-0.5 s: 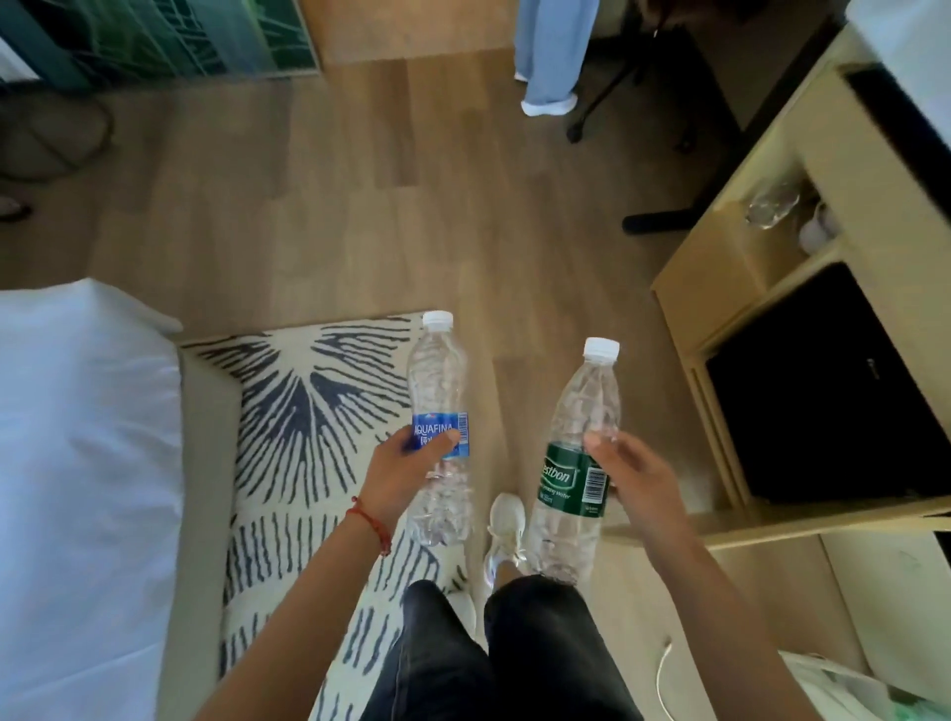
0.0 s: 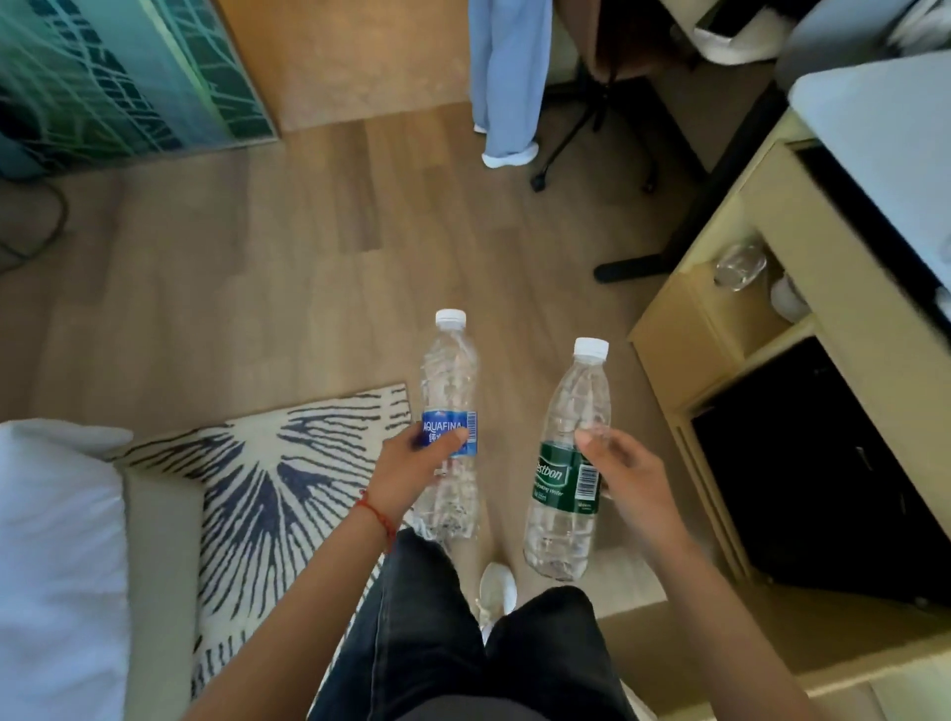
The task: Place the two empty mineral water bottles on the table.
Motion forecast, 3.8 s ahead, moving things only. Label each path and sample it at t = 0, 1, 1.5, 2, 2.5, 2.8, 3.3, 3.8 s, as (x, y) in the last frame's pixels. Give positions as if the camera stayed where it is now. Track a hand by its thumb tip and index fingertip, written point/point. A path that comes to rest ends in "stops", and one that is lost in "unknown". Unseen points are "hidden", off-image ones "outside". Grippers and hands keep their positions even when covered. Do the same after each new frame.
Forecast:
clear Aquafina bottle with blue label: (447, 427) (707, 312) outside outside outside outside outside outside
clear water bottle with green label: (571, 465) (754, 417) outside outside outside outside outside outside
left hand: (463, 428)/(460, 428) (714, 324)/(712, 326) outside outside outside outside outside outside
right hand: (576, 436)/(574, 433) (792, 402)/(762, 436) outside outside outside outside outside outside

